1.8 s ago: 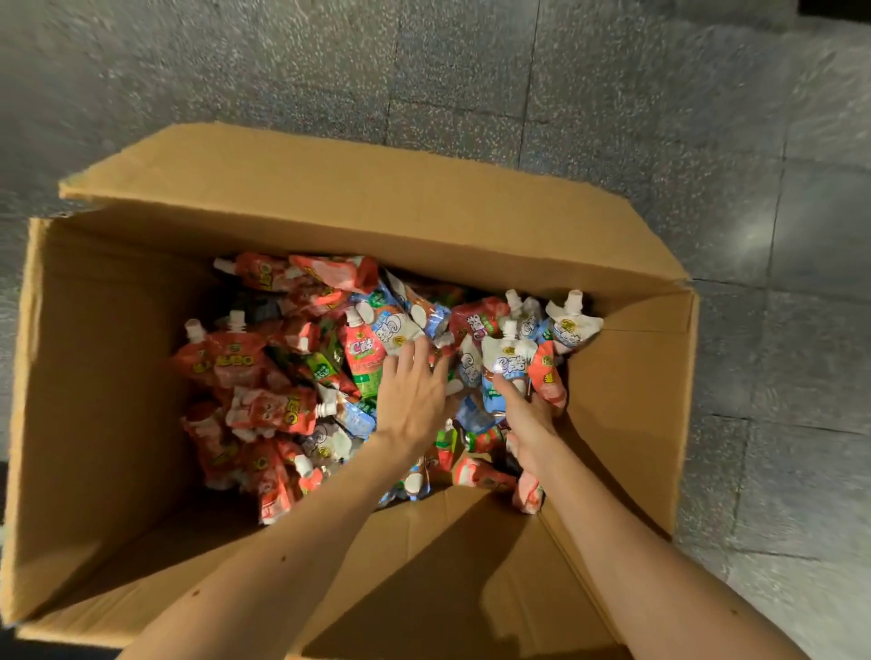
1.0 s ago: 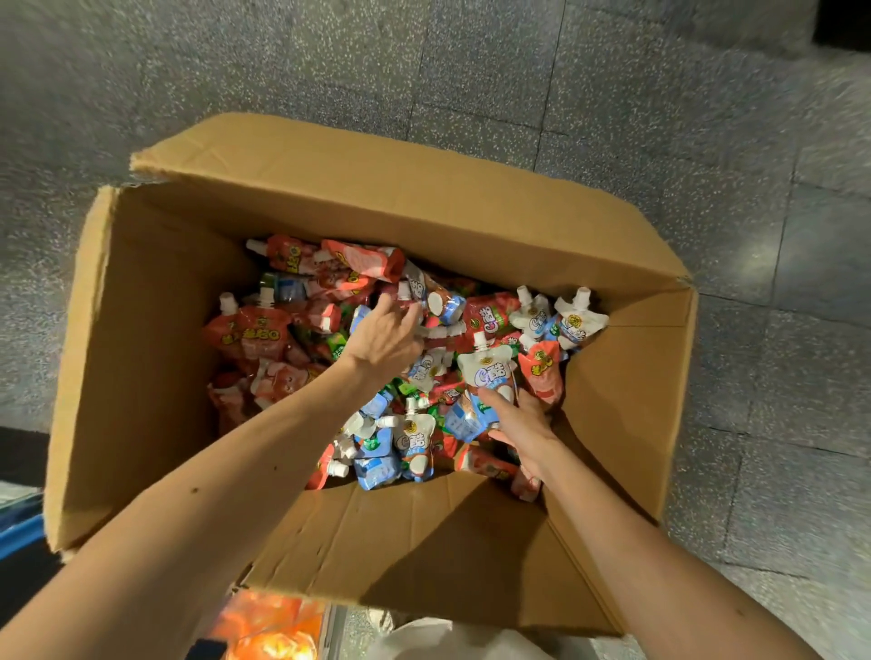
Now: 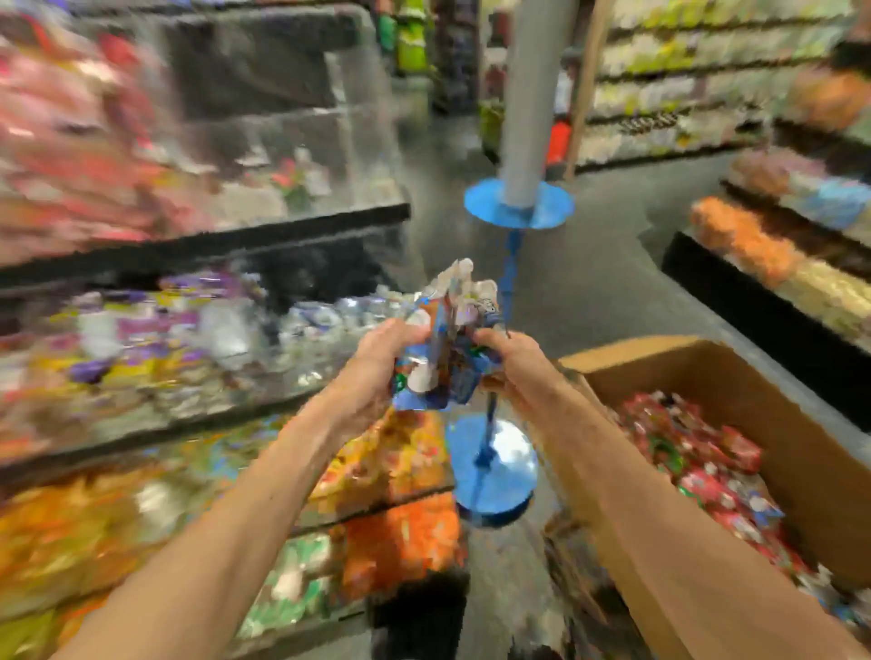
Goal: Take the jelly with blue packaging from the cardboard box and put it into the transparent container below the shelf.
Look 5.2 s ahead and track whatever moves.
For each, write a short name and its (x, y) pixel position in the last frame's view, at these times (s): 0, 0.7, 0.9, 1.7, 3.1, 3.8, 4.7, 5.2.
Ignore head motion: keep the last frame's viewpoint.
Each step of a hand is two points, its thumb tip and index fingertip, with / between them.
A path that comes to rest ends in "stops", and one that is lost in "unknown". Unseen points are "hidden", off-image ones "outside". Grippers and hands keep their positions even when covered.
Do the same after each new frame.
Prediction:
blue and white jelly pouch: (476, 331) (208, 327) (223, 332) (329, 297) (374, 280) (374, 280) hidden hidden
blue and white jelly pouch: (425, 347) (137, 371) (157, 365) (264, 306) (269, 302) (286, 298) (331, 315) (347, 292)
blue and white jelly pouch: (463, 374) (195, 394) (203, 381) (285, 323) (288, 311) (326, 303) (360, 288) hidden
left hand: (433, 333)/(449, 349) (138, 329)/(179, 335) (158, 325)/(194, 339) (273, 285)/(291, 304) (268, 278)/(285, 288) (293, 277)/(301, 291) (344, 304)/(345, 287) (343, 271)/(342, 268)
right hand: (466, 338)/(459, 344) (186, 330)/(199, 343) (208, 330)/(227, 345) (332, 302)/(341, 300) (299, 309)/(310, 325) (322, 283)/(339, 306) (381, 296)/(373, 291) (359, 256)/(361, 284)

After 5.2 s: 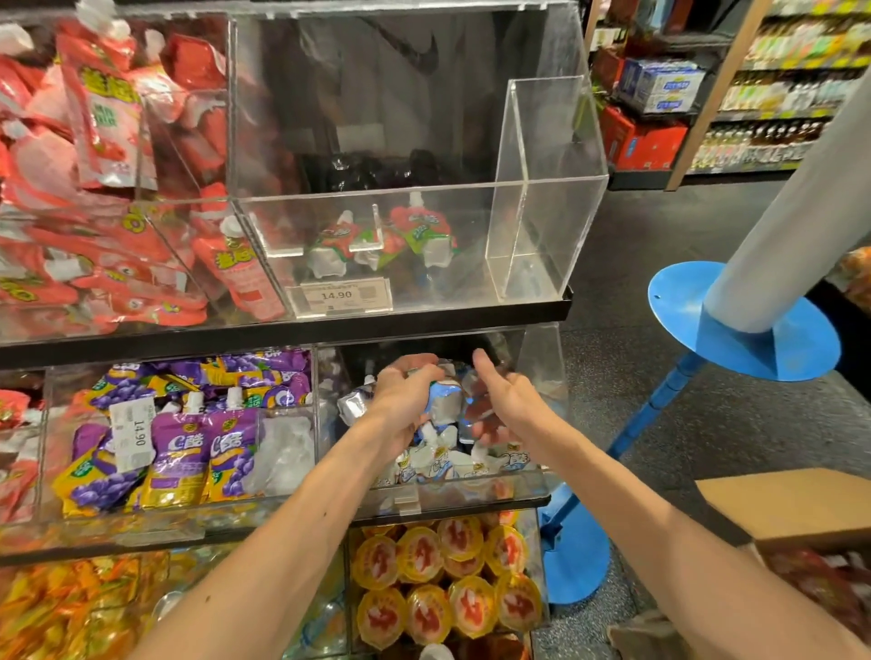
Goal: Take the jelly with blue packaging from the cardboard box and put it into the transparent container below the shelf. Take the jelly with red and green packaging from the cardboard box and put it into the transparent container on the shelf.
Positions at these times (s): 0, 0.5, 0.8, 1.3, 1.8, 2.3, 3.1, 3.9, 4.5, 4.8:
blue and white jelly pouch: (444, 401) (494, 365) (481, 362) (476, 374) (437, 391) (455, 408) hidden hidden hidden hidden
left hand: (442, 371)/(439, 361) (495, 348)/(504, 341) (456, 363)/(472, 348) (469, 370)/(468, 364) (431, 381)/(432, 374) (448, 399)/(459, 387) outside outside outside outside
right hand: (471, 359)/(467, 398) (521, 369)/(530, 374) (525, 386)/(546, 392) (527, 387)/(544, 383) (475, 374)/(483, 369) (491, 400)/(488, 391) outside outside outside outside

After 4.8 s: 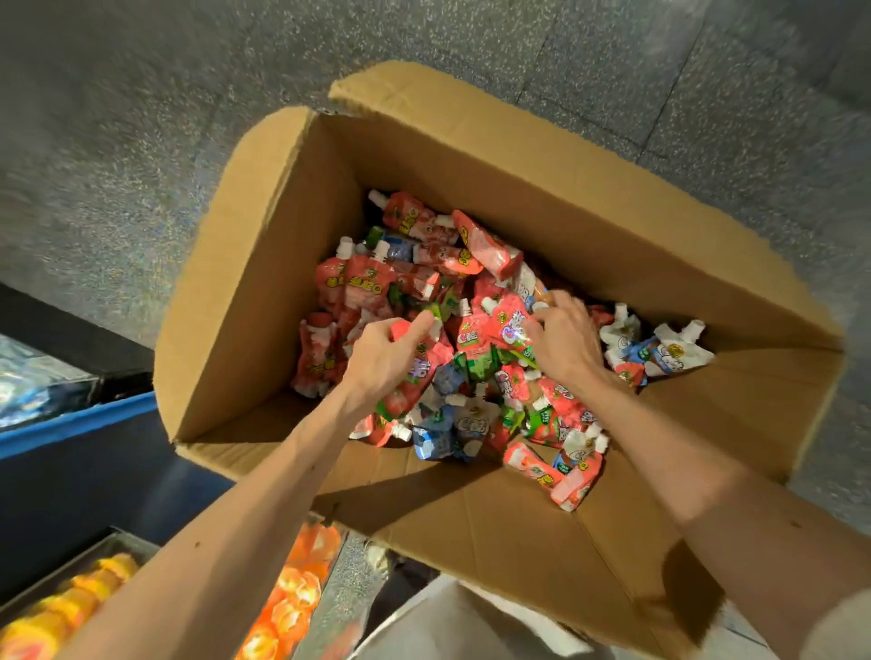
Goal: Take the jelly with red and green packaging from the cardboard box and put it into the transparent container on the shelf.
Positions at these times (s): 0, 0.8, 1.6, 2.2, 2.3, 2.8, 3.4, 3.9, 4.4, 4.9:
blue and white jelly pouch: (528, 290) outside hidden outside outside outside outside stops
red and green jelly pouch: (416, 367) outside outside outside outside outside hidden hidden hidden hidden
red and green jelly pouch: (506, 327) outside outside outside outside outside hidden hidden hidden hidden
left hand: (433, 312)/(412, 353) outside unknown
right hand: (526, 318)/(532, 321) outside unknown

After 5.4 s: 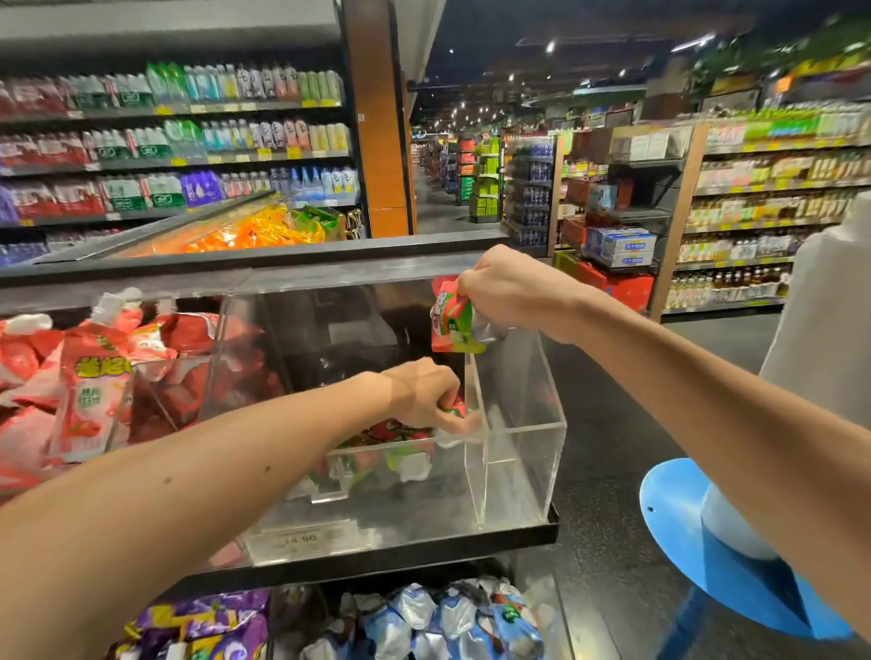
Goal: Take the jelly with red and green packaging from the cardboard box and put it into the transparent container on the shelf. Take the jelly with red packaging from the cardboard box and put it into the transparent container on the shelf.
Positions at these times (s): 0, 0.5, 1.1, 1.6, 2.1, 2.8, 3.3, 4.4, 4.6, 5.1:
red and green jelly pouch: (452, 412) (436, 444) stops
red and green jelly pouch: (456, 316) (437, 305) (448, 362) (472, 376) (468, 385) stops
left hand: (465, 425)/(435, 410) (413, 362)/(438, 348) (453, 352)/(446, 351) (461, 361)/(454, 354) (457, 351)/(450, 342) outside outside outside outside outside
right hand: (467, 280)/(473, 308) (462, 281)/(462, 306) (444, 308)/(451, 323) (471, 337)/(468, 334) (449, 341)/(446, 338) outside outside outside outside outside

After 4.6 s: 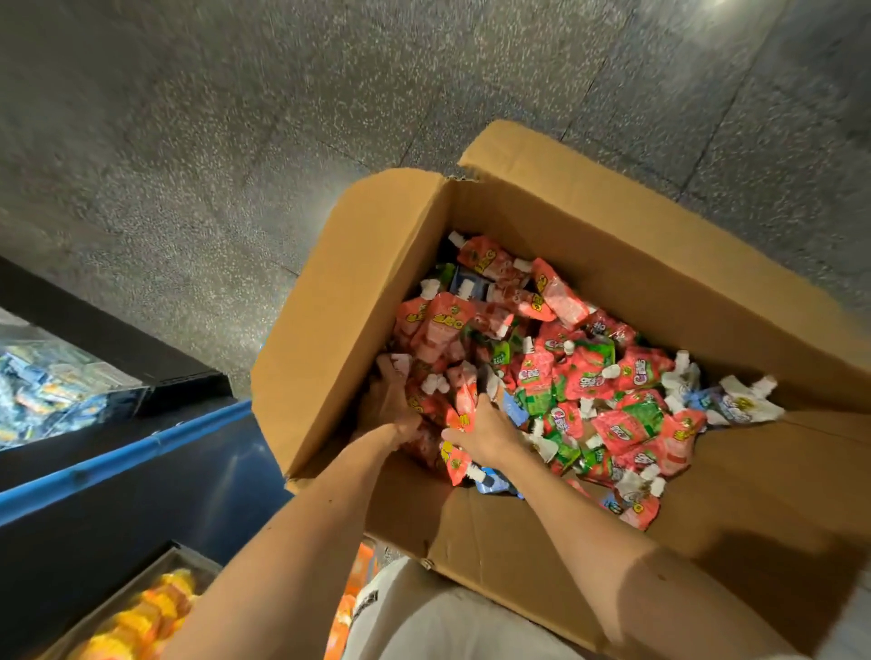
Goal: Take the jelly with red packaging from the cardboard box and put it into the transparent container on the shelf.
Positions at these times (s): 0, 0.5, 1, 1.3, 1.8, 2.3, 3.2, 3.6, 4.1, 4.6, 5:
red jelly pouch: (465, 395) (497, 395) (609, 448) outside hidden hidden hidden hidden hidden hidden hidden
red jelly pouch: (457, 442) (473, 434) (562, 514) outside hidden hidden hidden hidden hidden hidden hidden
red jelly pouch: hidden (432, 425) (494, 533) outside hidden hidden hidden hidden hidden hidden hidden
red jelly pouch: (399, 385) (416, 389) (436, 561) outside hidden hidden hidden hidden hidden hidden hidden
left hand: (421, 415)/(384, 358) (445, 410)/(433, 398) (507, 550)/(495, 541) unknown
right hand: (446, 429)/(483, 392) (485, 447)/(493, 441) (571, 551)/(566, 529) outside unknown

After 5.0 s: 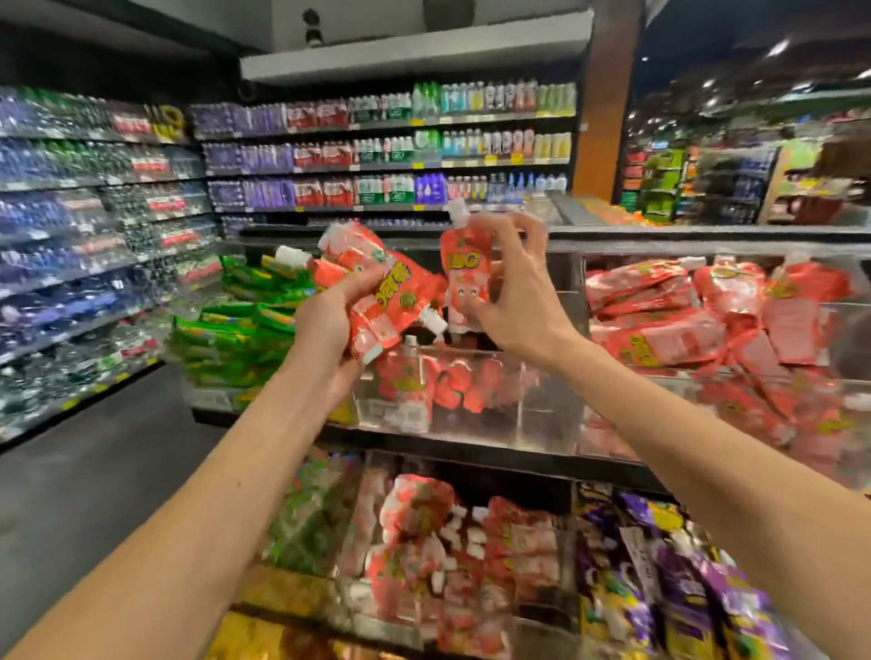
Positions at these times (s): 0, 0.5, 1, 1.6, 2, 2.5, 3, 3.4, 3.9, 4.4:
red jelly pouch: (467, 269) (456, 358) (438, 386) (437, 389) (439, 386) (412, 379) stops
red jelly pouch: (426, 288) (369, 287) (348, 296) (342, 288) (353, 293) (375, 297) (433, 262) (451, 362) (454, 384) (430, 389)
red jelly pouch: (384, 276) (357, 271) (334, 280) (328, 265) (339, 273) (336, 280) (381, 270) (405, 277) (404, 280) (426, 272)
red jelly pouch: (354, 310) (326, 291) (303, 300) (295, 281) (308, 291) (301, 299) (349, 291) (375, 286) (372, 288) (392, 281)
left hand: (394, 275)/(399, 273) (357, 269)/(360, 268) (335, 279)/(335, 281) (334, 267)/(320, 263) (344, 272)/(332, 268) (337, 274)/(346, 278) (381, 267)/(392, 267) (414, 276)/(400, 267) (409, 277)/(389, 267) (428, 267)/(426, 268)
right hand: (468, 293)/(468, 224) (460, 341)/(465, 332) (418, 376)/(416, 355) (379, 356)/(384, 343) (432, 356)/(433, 357) (386, 339)/(419, 333) (462, 247)/(466, 257) (457, 333)/(470, 343) (475, 346)/(478, 358) (427, 305)/(438, 302)

